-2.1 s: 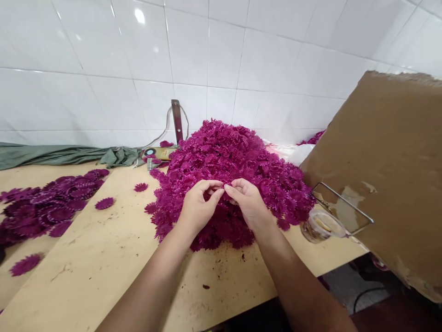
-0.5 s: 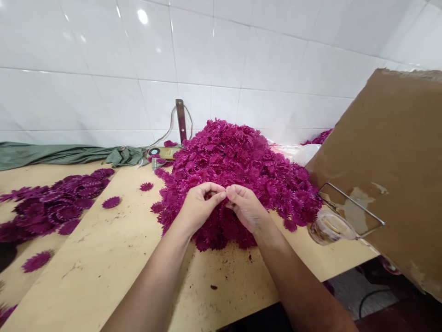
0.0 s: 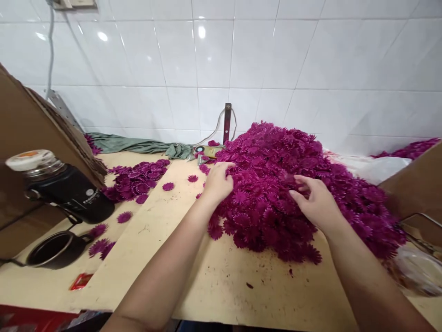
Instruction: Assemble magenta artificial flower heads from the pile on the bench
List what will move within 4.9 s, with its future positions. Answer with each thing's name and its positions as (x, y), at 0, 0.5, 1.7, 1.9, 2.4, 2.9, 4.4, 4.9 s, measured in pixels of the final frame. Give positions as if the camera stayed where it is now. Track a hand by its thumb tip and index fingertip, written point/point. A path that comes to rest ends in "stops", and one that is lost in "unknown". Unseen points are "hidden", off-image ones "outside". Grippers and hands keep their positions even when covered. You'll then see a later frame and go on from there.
stack of magenta petal discs: (168, 186) (168, 184) (271, 204) (271, 201) (278, 208) (298, 203) (282, 197) (279, 206)
left hand: (225, 176)/(231, 168) (172, 187)/(171, 184) (256, 199)/(254, 194) (261, 203)/(259, 198) (275, 194)/(272, 199) (241, 176)/(238, 167) (277, 195)/(277, 188) (258, 180)/(252, 181)
right hand: (288, 191)/(290, 186) (294, 193)/(295, 192) (261, 200)/(263, 212) (269, 192)/(274, 212) (279, 194)/(273, 220) (288, 199)/(287, 204) (277, 187)/(283, 206) (268, 204)/(266, 205)

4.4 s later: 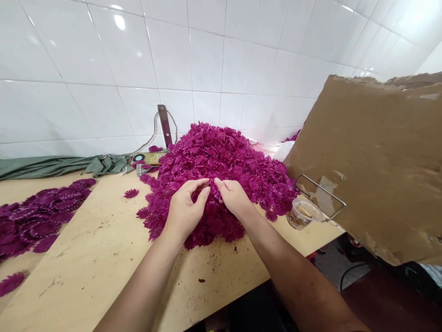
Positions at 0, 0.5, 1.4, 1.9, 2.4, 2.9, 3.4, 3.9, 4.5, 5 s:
stack of magenta petal discs: (214, 189) (210, 197) (207, 191) (207, 195) (206, 192) (219, 175) (209, 186) (203, 193) (205, 192) (198, 190)
left hand: (209, 188)/(211, 182) (191, 179)/(190, 181) (209, 189)/(207, 184) (202, 189)/(197, 193) (194, 182)/(187, 202) (177, 178)/(177, 185) (198, 189)/(197, 180) (198, 194)/(200, 194) (178, 190)/(180, 178) (204, 191)/(201, 185)
right hand: (212, 180)/(219, 196) (205, 199)/(204, 200) (201, 184)/(209, 203) (198, 202)/(204, 207) (199, 193)/(196, 189) (213, 173)/(210, 174) (208, 176)/(204, 185) (198, 198)/(189, 185) (199, 194)/(197, 191) (197, 182)/(206, 197)

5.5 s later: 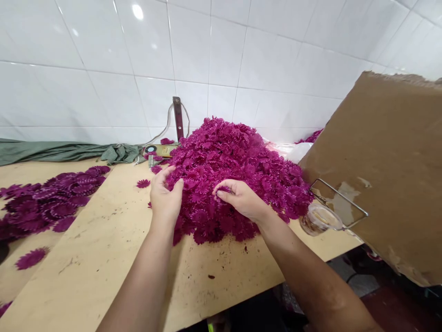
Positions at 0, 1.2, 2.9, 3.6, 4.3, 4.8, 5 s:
stack of magenta petal discs: (222, 192) (226, 189) (182, 197) (169, 180) (187, 179) (192, 179) (192, 179)
large heap of magenta petals: (227, 175) (227, 175) (223, 167) (226, 167) (226, 156) stops
right hand: (216, 193)/(215, 196) (218, 188)/(219, 193) (203, 194)/(204, 186) (288, 166)/(291, 160) (215, 165)/(216, 155) (197, 182)/(191, 176) (197, 181)/(190, 173)

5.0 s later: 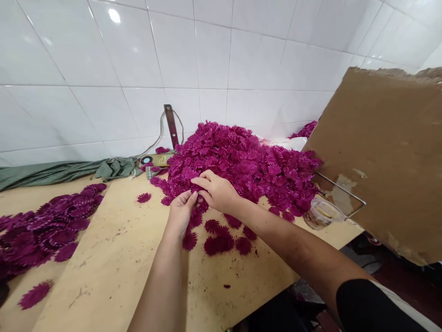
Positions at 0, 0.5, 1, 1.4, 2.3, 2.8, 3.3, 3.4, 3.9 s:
stack of magenta petal discs: (195, 190) (197, 191) (199, 194) (199, 192) (204, 193) (203, 196) (204, 192) stops
right hand: (200, 190)/(192, 184) (220, 166)/(214, 158) (197, 193)/(201, 192) (223, 170)/(222, 166) (222, 172)/(222, 166) (200, 195)/(202, 193) (229, 173)/(228, 170) (216, 179)/(216, 182) (210, 190)/(210, 192)

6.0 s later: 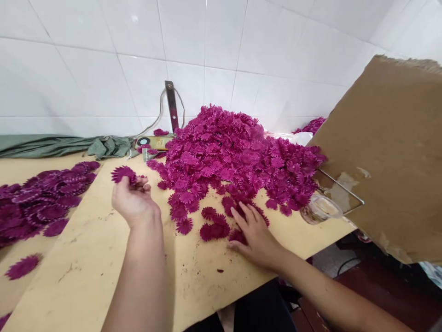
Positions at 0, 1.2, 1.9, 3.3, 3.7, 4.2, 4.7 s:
stack of magenta petal discs: (124, 175) (191, 179) (206, 182) (203, 179) (211, 180) (205, 182) (209, 180)
left hand: (131, 173)/(132, 178) (190, 174)/(179, 189) (208, 178)/(201, 189) (206, 179)/(199, 189) (217, 182)/(211, 189) (210, 178)/(203, 189) (213, 177)/(208, 189)
right hand: (228, 238)/(231, 204) (203, 185)/(200, 182) (231, 154)/(228, 152) (231, 149)/(228, 148) (215, 180)/(221, 184) (208, 182)/(210, 179) (213, 176)/(210, 180)

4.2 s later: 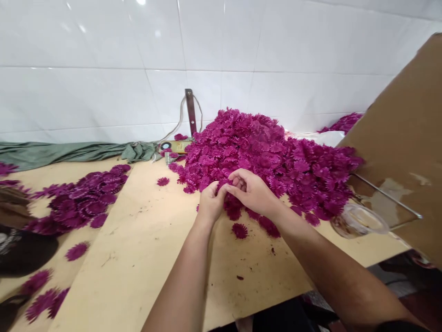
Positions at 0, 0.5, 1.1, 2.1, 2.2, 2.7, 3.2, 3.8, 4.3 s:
stack of magenta petal discs: (224, 186) (228, 184) (223, 183) (236, 185) (238, 186) (235, 190) (235, 185) (236, 185) (234, 188)
left hand: (229, 182)/(223, 193) (233, 182)/(227, 193) (228, 183)/(225, 187) (240, 187)/(236, 194) (243, 188)/(235, 198) (239, 185)/(229, 201) (240, 186)/(231, 196) (242, 187)/(236, 197) (238, 185)/(230, 200)
right hand: (228, 187)/(230, 183) (233, 180)/(229, 184) (254, 151)/(248, 151) (256, 169)/(254, 159) (246, 177)/(242, 171) (231, 194)/(234, 191) (241, 167)/(243, 169) (259, 169)/(252, 164) (233, 191)/(238, 192)

